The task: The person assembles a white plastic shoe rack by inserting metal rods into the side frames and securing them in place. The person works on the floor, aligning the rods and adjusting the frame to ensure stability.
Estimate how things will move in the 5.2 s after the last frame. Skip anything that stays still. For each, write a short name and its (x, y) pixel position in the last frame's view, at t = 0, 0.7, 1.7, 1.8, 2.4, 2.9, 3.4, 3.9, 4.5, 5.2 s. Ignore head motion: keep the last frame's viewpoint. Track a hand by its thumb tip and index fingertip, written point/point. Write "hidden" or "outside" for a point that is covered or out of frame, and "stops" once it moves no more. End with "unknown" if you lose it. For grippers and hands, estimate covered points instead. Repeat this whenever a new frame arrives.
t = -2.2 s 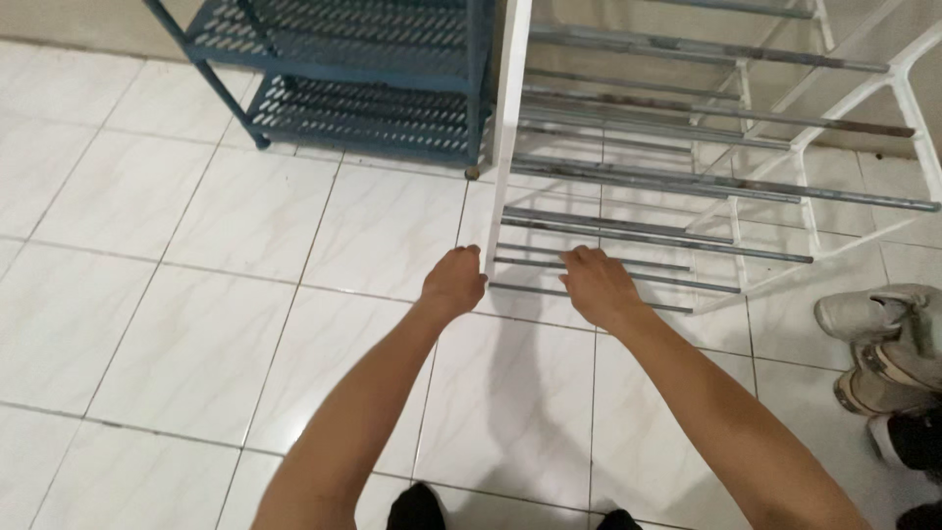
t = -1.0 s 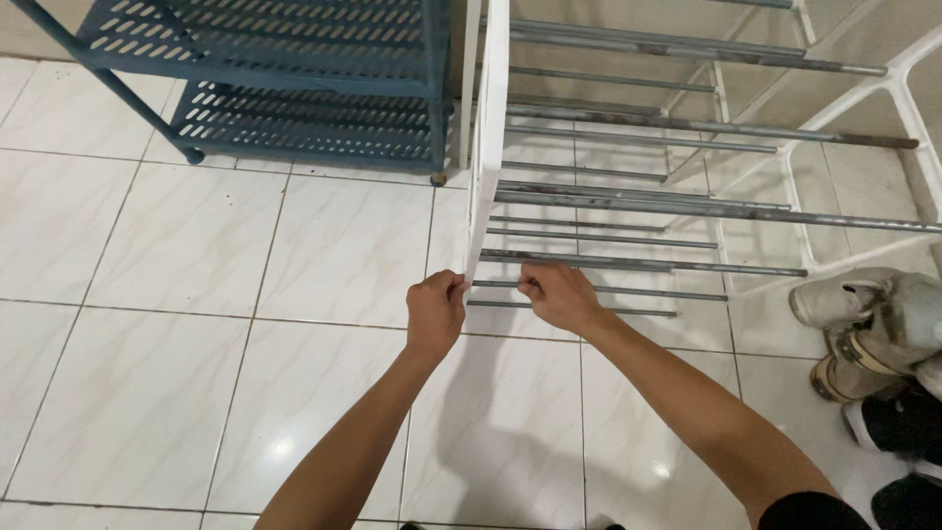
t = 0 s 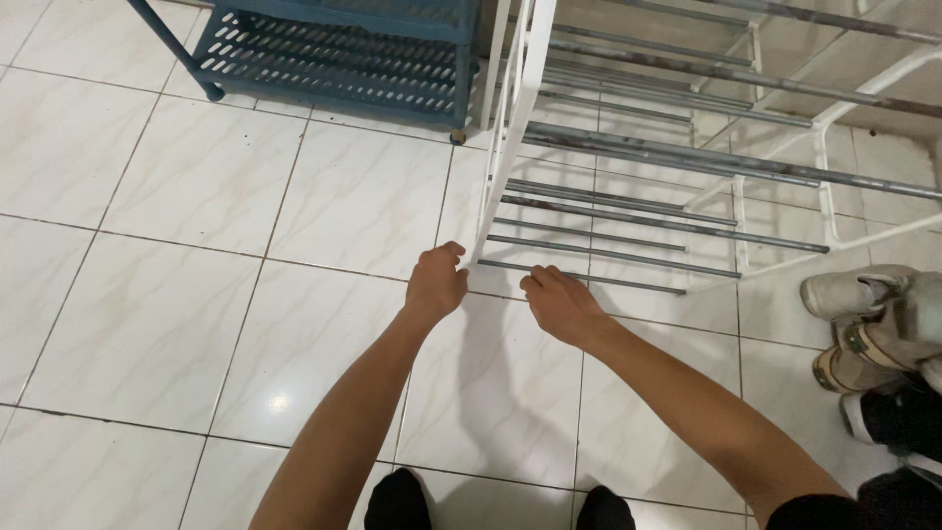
small white shoe rack with metal rods: (670, 135) (665, 172) (643, 139) (644, 137) (610, 144) (561, 145) (545, 146) (535, 148) stops
left hand: (464, 274)/(462, 253) (472, 264)/(471, 256) (515, 297)/(506, 283) (540, 293)/(541, 274) (597, 267)/(599, 254) (557, 260)/(543, 257) (599, 269)/(574, 271) (603, 277)/(582, 276) (602, 275)/(575, 270) (627, 276)/(601, 277)
right hand: (536, 297)/(535, 295) (517, 278)/(522, 277) (539, 278)/(537, 265) (561, 273)/(557, 269) (718, 298)/(738, 288) (683, 287)/(684, 285) (665, 285)/(677, 262) (665, 286)/(664, 277) stops

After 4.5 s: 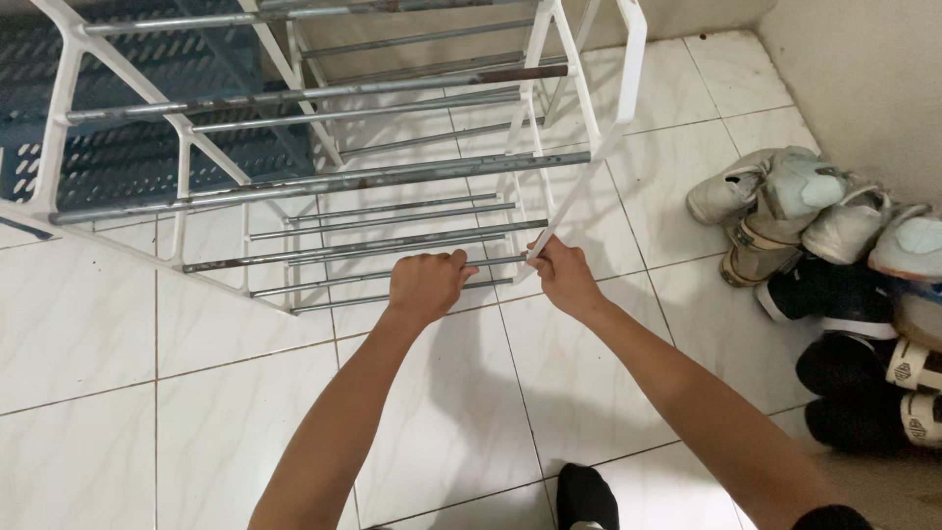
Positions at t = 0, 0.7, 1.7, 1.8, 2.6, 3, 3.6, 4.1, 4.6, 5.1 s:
small white shoe rack with metal rods: (361, 169) (363, 173) (364, 192) (365, 194) (371, 219) (371, 192) (349, 181) (351, 167) (347, 168) (356, 167)
left hand: (474, 271)/(450, 274) (493, 264)/(475, 272) (455, 305)/(449, 287) (460, 303)/(451, 293) (478, 299)/(473, 297) (482, 296)/(474, 287) (493, 239)/(479, 215) (489, 225)/(462, 239) (494, 229)/(459, 239) (494, 228)/(456, 233)
right hand: (537, 256)/(534, 250) (540, 258)/(537, 248) (544, 287)/(534, 278) (534, 289)/(528, 280) (530, 289)/(530, 294) (540, 277)/(535, 266) (557, 196)/(554, 188) (539, 170)/(542, 204) (543, 134)/(529, 149) (548, 146)/(543, 154)

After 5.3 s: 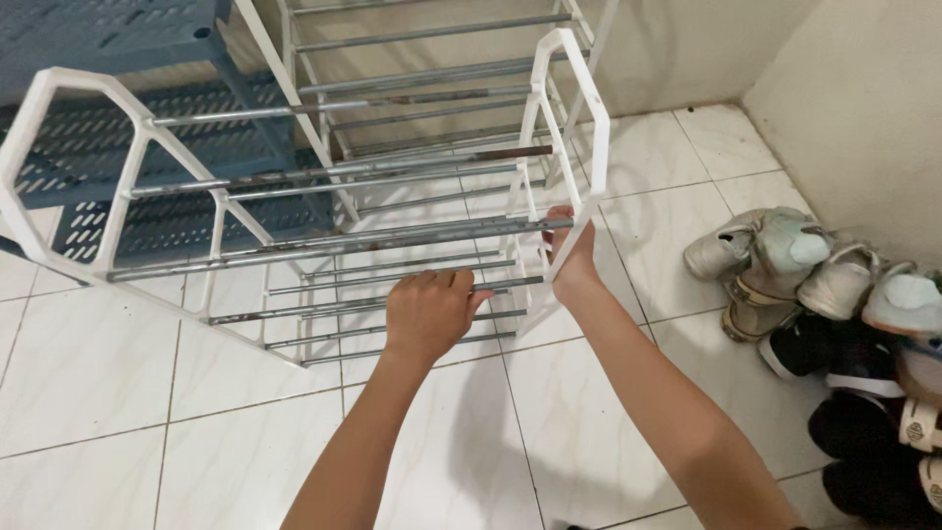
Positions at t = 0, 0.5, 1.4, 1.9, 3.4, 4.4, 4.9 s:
small white shoe rack with metal rods: (361, 233) (360, 231) (350, 216) (352, 215) (354, 224) (362, 220) (363, 226)
left hand: (491, 294)/(457, 298) (478, 270)/(476, 268) (490, 235)/(458, 235) (491, 235)/(448, 236) (509, 237)/(458, 246) (470, 223)/(446, 237) (478, 227)/(456, 241)
right hand: (546, 209)/(551, 210) (595, 180)/(585, 178) (552, 149)/(562, 128) (555, 152)/(572, 122) (555, 161)/(556, 135) (537, 203)/(539, 219) (535, 212)/(533, 236)

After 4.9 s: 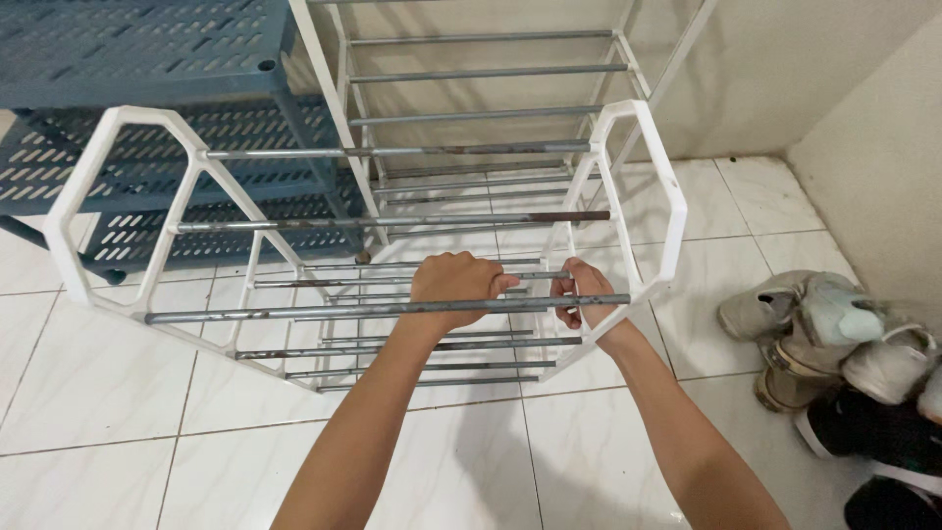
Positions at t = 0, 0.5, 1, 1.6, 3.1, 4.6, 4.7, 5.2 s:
small white shoe rack with metal rods: (397, 265) (397, 278) (396, 281) (405, 293) (408, 305) stops
left hand: (516, 277)/(491, 286) (525, 290)/(497, 291) (513, 296)/(500, 289) (525, 265)/(518, 220) (531, 264)/(507, 274) (540, 266)/(515, 273) (537, 266)/(509, 271) (538, 269)/(504, 272)
right hand: (574, 262)/(570, 286) (578, 267)/(574, 289) (590, 259)/(587, 261) (622, 218)/(601, 236) (609, 225)/(606, 211) (595, 216)/(599, 185) stops

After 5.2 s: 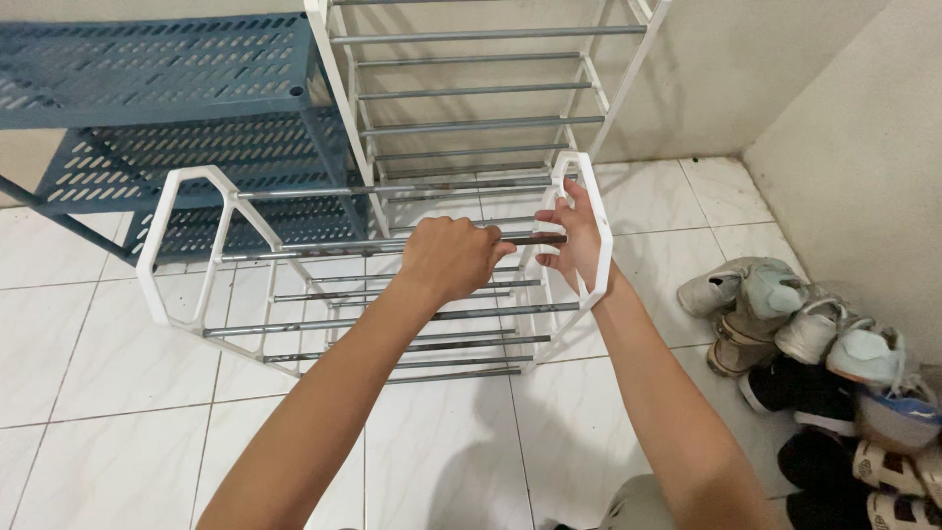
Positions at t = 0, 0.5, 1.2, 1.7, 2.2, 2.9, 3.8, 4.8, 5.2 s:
small white shoe rack with metal rods: (400, 280) (402, 277) (391, 269) (391, 268) (389, 269) (389, 271) (386, 282) (402, 292) (445, 252)
left hand: (512, 250)/(484, 253) (491, 207)/(480, 182) (494, 186)/(476, 204) (495, 197)/(471, 200) (491, 186)/(476, 209) (492, 192)/(475, 196) (492, 272)/(481, 237) (388, 281)/(364, 255) (434, 287)/(396, 236)
right hand: (564, 201)/(563, 181) (590, 164)/(567, 168) (558, 163)/(553, 180) (562, 149)/(549, 177) (559, 155)/(550, 184) (552, 170)/(552, 182) (581, 170)/(571, 162) (484, 262)/(488, 242) (513, 225)/(512, 219)

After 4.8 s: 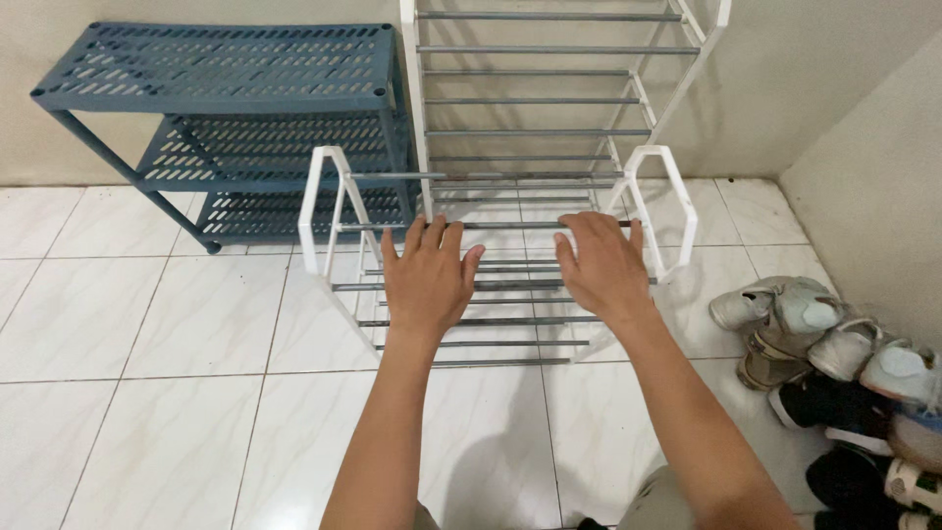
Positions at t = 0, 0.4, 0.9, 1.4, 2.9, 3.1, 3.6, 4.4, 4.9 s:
small white shoe rack with metal rods: (486, 262) (528, 227) (551, 206) (555, 209) (558, 208) (553, 212) (550, 209) (558, 222) (563, 223)
left hand: (477, 249)/(456, 226) (518, 258)/(486, 211) (481, 249)/(484, 237) (447, 259)/(429, 228) (442, 245)/(436, 228) (443, 247)/(433, 222) (436, 245)/(434, 224) (440, 252)/(437, 236) (442, 291)/(438, 278)
right hand: (561, 239)/(564, 223) (592, 207)/(590, 202) (543, 211)/(551, 225) (478, 241)/(483, 224) (479, 238)/(489, 233) (479, 238)/(483, 230) (475, 234)/(479, 233) (473, 253)/(484, 246) (486, 298)/(485, 281)

